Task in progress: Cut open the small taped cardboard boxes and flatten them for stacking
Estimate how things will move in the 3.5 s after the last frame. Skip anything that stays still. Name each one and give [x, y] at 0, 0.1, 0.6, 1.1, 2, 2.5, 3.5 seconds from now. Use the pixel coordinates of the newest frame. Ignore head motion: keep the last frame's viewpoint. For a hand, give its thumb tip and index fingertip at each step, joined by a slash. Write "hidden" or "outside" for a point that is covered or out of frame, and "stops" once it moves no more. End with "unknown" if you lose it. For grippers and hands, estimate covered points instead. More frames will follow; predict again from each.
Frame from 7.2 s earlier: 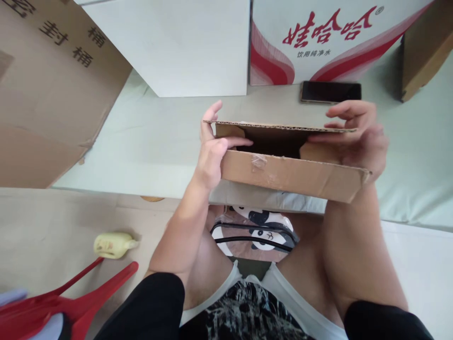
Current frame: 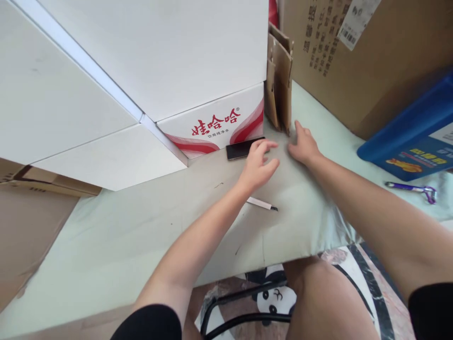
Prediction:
small taped cardboard box: [59, 185] [59, 185] [59, 185] [59, 185] [71, 238] [152, 262] [199, 231]
left hand: [274, 161]/[277, 149] [253, 179]/[254, 169] [145, 239]/[149, 236] [57, 263]/[60, 266] outside [80, 243]/[92, 246] [122, 258]/[166, 223]

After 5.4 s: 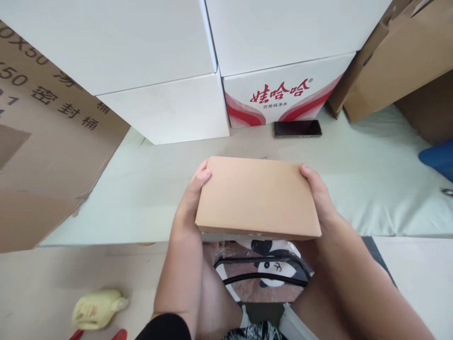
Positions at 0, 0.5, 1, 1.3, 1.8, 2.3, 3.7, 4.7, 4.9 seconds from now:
small taped cardboard box: [258, 196] [249, 187] [257, 190] [260, 188] [265, 189] [264, 191] [260, 190] stops
white utility knife: hidden hidden hidden hidden hidden [361, 183] [317, 212] stops

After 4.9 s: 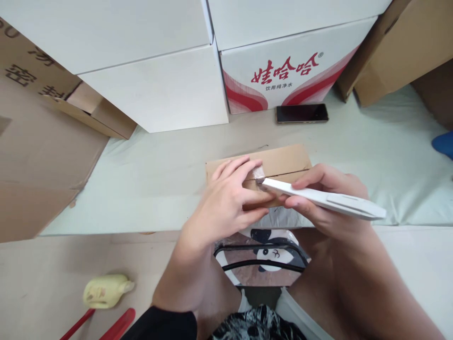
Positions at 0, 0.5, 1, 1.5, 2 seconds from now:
white utility knife: [323, 198] [323, 196] [323, 194] [326, 191] [362, 143]
right hand: [280, 195]/[291, 193] [280, 196]/[294, 194] [279, 190]/[292, 190] [284, 181]/[295, 189] [319, 150]/[316, 149]

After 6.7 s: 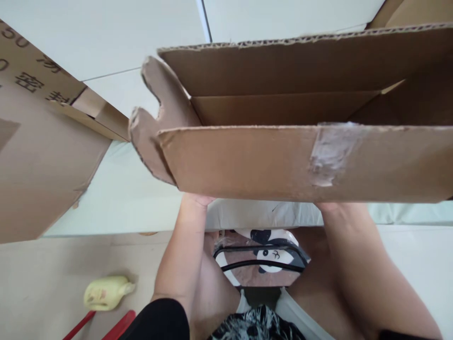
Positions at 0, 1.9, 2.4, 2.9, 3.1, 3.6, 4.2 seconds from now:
small taped cardboard box: [297, 127] hidden outside outside outside [430, 2] outside
left hand: [203, 148]/[216, 156] outside/[425, 2] [393, 78]/[379, 80] [431, 139]/[419, 90] [386, 112]/[391, 71] [370, 73]/[381, 40] [364, 64]/[372, 33]

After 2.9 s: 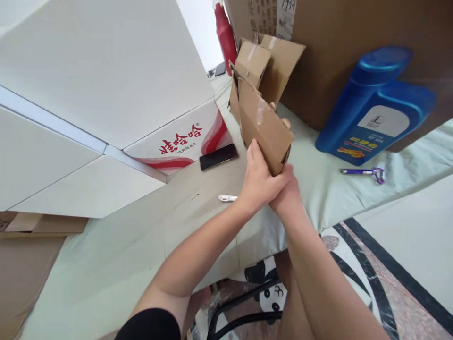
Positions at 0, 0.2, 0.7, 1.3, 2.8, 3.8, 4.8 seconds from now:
small taped cardboard box: [260, 123] [247, 109] [237, 83] [232, 72] [244, 98] stops
narrow cardboard box with tabs: [44, 225] [44, 225] [44, 225] [44, 225] [44, 225] [44, 225] [137, 271]
left hand: [290, 165]/[264, 133] [262, 148]/[246, 122] [245, 119]/[238, 100] [245, 111]/[237, 92] [236, 169]/[234, 157] [31, 327]/[34, 323] outside
right hand: [260, 170]/[255, 157] [253, 184]/[254, 168] [253, 181]/[252, 167] [249, 180]/[248, 168] [239, 179]/[239, 169] [85, 285]/[95, 272] [126, 276]/[126, 281]

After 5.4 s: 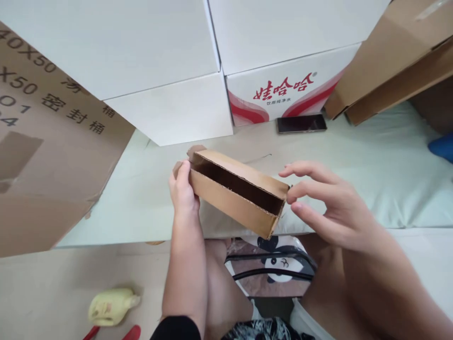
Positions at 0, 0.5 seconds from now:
narrow cardboard box with tabs: [236, 192] [247, 197]
left hand: [186, 158]/[188, 163] [196, 166]/[202, 162]
right hand: [293, 199]/[291, 204] [297, 215]/[289, 221]

